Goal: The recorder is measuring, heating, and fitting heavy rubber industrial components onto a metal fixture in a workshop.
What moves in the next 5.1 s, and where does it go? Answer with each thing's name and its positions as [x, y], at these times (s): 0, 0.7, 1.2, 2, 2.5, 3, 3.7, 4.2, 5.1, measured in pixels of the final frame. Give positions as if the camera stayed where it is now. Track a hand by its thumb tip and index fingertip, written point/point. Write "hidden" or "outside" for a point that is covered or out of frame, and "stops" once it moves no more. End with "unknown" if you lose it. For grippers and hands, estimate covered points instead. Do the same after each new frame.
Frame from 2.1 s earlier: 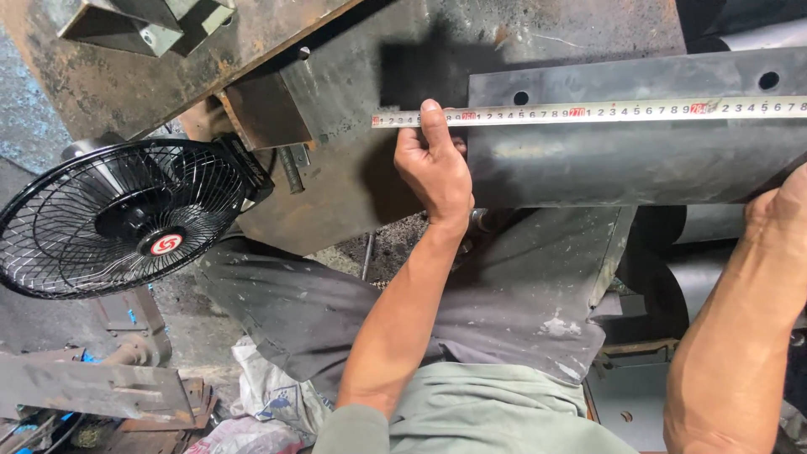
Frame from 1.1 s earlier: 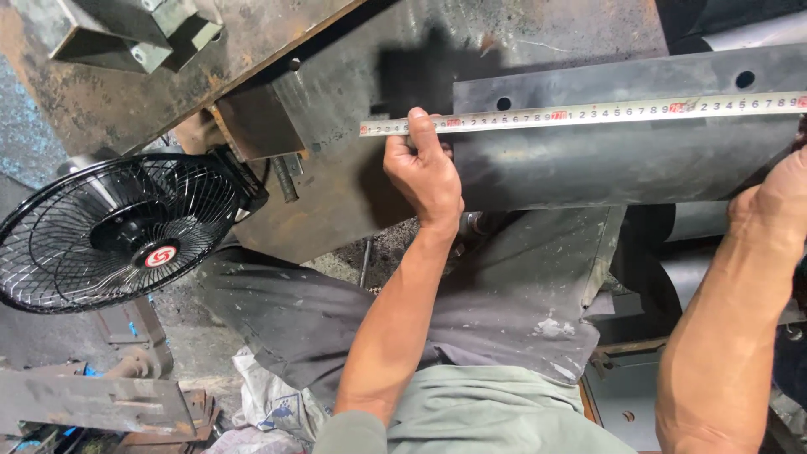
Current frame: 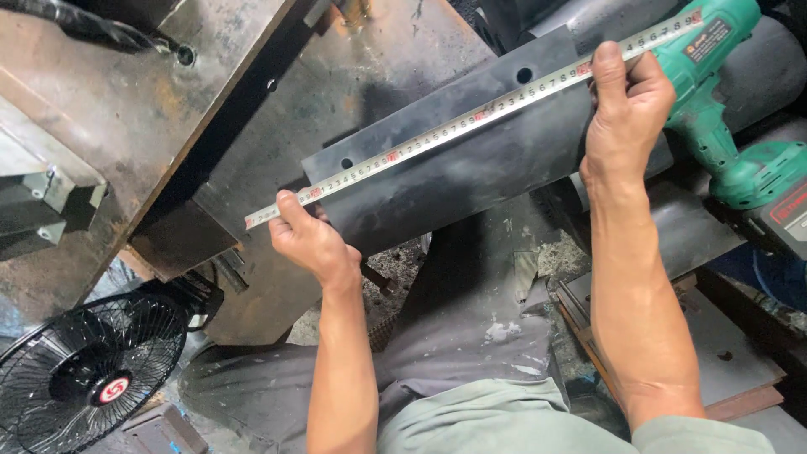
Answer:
white measuring tape strip: [477, 117] [494, 133] [667, 312] [622, 390] [622, 395] [622, 395] hidden hidden hidden
black rubber fender with drilled holes: [454, 151] [416, 246] [416, 246] [416, 246] [416, 246] [416, 246] [422, 193] [364, 251] [234, 383]
left hand: [280, 193]/[306, 203] [278, 214]/[303, 214] [417, 290]/[434, 292] [322, 283]/[331, 276] [324, 278]/[329, 273] [344, 280]/[334, 266] [330, 262]/[294, 253] [335, 251]/[306, 245] [324, 339]/[321, 315]
right hand: [609, 47]/[598, 73] [627, 64]/[622, 87] outside [658, 442]/[648, 431] [657, 447]/[637, 426] [633, 397]/[614, 391] [561, 74]/[557, 80] unknown

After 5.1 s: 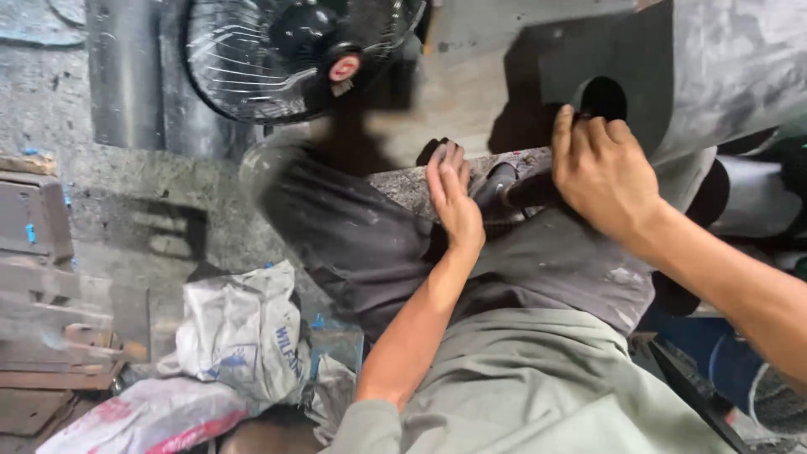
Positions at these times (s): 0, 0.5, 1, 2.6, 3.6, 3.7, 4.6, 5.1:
black rubber fender with drilled holes: [681, 76] [669, 97] [657, 120] [653, 108] [697, 103] [731, 85] [772, 91] [703, 115]
left hand: [441, 170]/[443, 150] [555, 187]/[535, 153] outside/[766, 181] [753, 169]/[732, 143] [633, 225]/[598, 175] [640, 224]/[603, 177] [632, 222]/[606, 171] [644, 200]/[602, 146]

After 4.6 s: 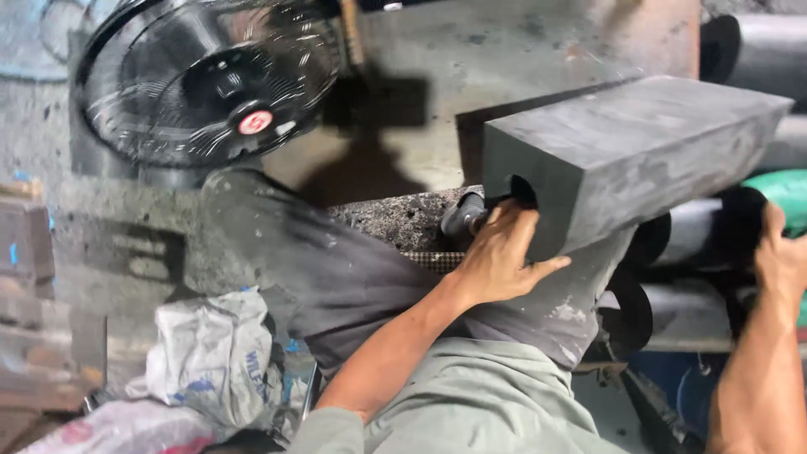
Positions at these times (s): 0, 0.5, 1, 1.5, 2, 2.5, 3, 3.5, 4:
black rubber fender with drilled holes: [630, 158] [598, 156] [620, 145] [615, 148] [600, 154] [618, 148] [619, 150] [634, 153] [628, 157]
green cordless blower: [782, 204] [737, 267] [483, 404] [395, 340] [379, 324] [397, 305] [454, 294] [520, 352] [505, 338]
left hand: [566, 260]/[539, 212] [572, 240]/[531, 190] [571, 246]/[544, 193] [569, 248]/[543, 196] [559, 256]/[538, 201] [550, 252]/[543, 203] [550, 249]/[539, 209] [525, 244]/[530, 210] [508, 238]/[509, 201]
right hand: [768, 221]/[784, 222] [737, 273]/[758, 263] [530, 420]/[508, 348] [438, 343]/[458, 296] [427, 323]/[457, 279] [427, 320]/[455, 270] [448, 322]/[491, 277] [498, 389]/[540, 345] [512, 385]/[534, 341]

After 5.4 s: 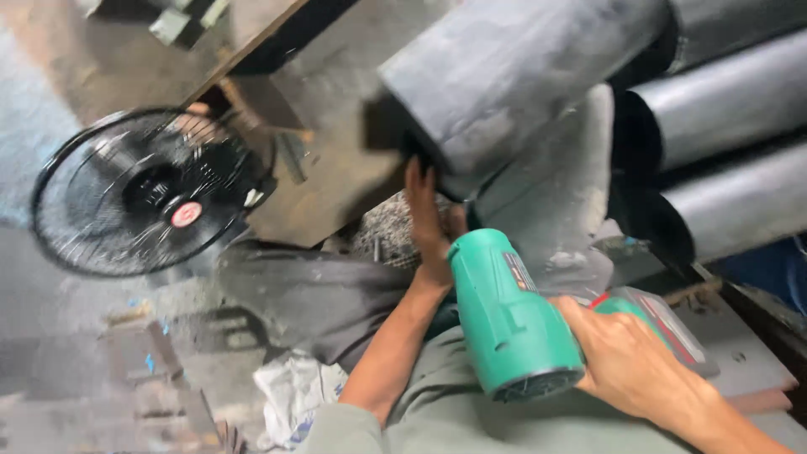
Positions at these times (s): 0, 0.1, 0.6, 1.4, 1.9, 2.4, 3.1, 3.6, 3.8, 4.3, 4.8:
black rubber fender with drilled holes: [517, 78] [525, 82] [529, 78] [481, 99] [504, 78] [500, 60] [496, 74] [363, 38] [371, 37] [350, 63] [347, 62]
green cordless blower: [542, 322] [529, 315] [543, 298] outside [784, 132] [779, 79] [661, 84] stops
left hand: [458, 204]/[431, 170] [460, 206]/[430, 175] [472, 218]/[440, 179] [467, 213]/[415, 173] [476, 173]/[431, 143] [472, 169]/[430, 145] [447, 181]/[416, 165] [329, 155]/[333, 151] [294, 147]/[296, 146] [290, 143]/[290, 145] [283, 134]/[287, 138]
right hand: [543, 361]/[551, 310] [530, 369]/[533, 308] [579, 336]/[549, 274] [751, 240]/outside [723, 166]/outside [739, 133]/[797, 119] outside unknown

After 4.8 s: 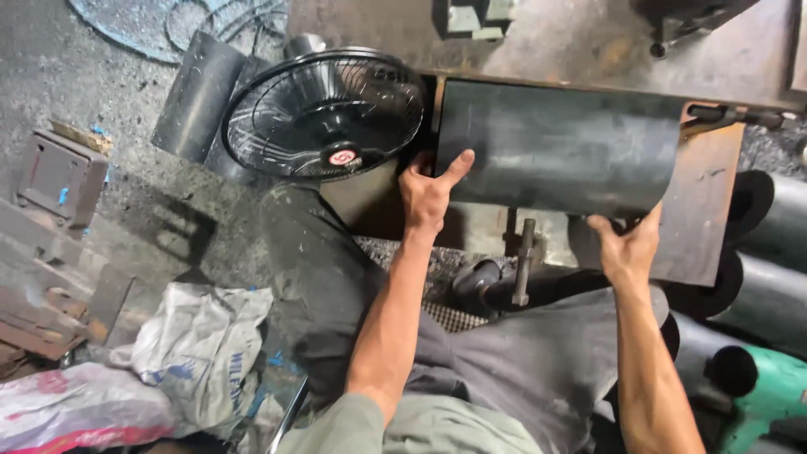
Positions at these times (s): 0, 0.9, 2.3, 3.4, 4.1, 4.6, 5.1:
black rubber fender with drilled holes: [557, 149] [549, 150] [546, 123] [574, 104] [582, 98] stops
gray steel channel block: [479, 18] [479, 18] [479, 18] [479, 18] [479, 18] outside [638, 131]
large threaded clamp bolt: [523, 261] [523, 261] [523, 261] [523, 261] [523, 261] [523, 261] [549, 264]
left hand: [469, 156]/[459, 155] [448, 173]/[433, 160] [450, 141]/[470, 145] [481, 112]/[481, 109] unknown
right hand: [587, 218]/[635, 185] [584, 220]/[626, 194] [583, 164]/[641, 140] [614, 162]/[654, 130] [615, 189]/[621, 174] [556, 250]/[557, 239] [552, 270]/[537, 262]

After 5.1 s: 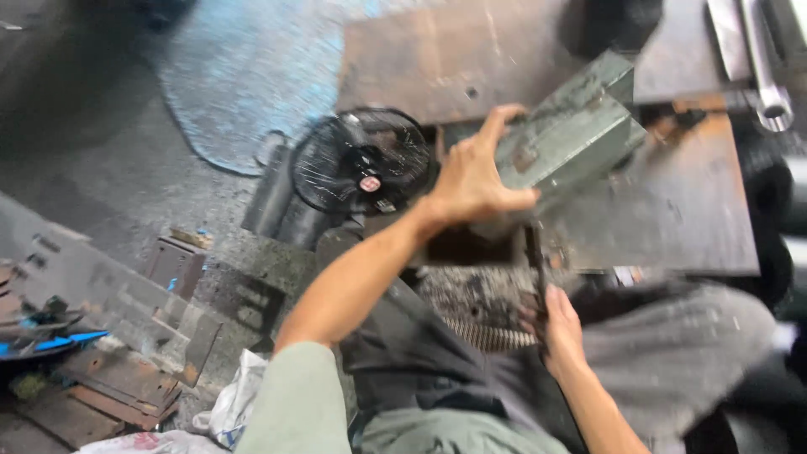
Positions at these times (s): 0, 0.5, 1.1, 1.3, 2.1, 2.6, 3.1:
gray steel channel block: [561, 139] [552, 188] [544, 191] [545, 189] [542, 187] [541, 183] [533, 194]
left hand: [533, 189]/[521, 107] [523, 213]/[559, 160] [522, 219]/[549, 174] [506, 199]/[556, 177] [519, 190]/[564, 168] [527, 190]/[562, 166] [522, 202]/[554, 174]
right hand: [552, 287]/[539, 284] [548, 290]/[535, 285] [542, 299]/[542, 300] [560, 296]/[533, 300] [562, 295]/[538, 300] [568, 295]/[536, 295] [571, 296]/[557, 296]

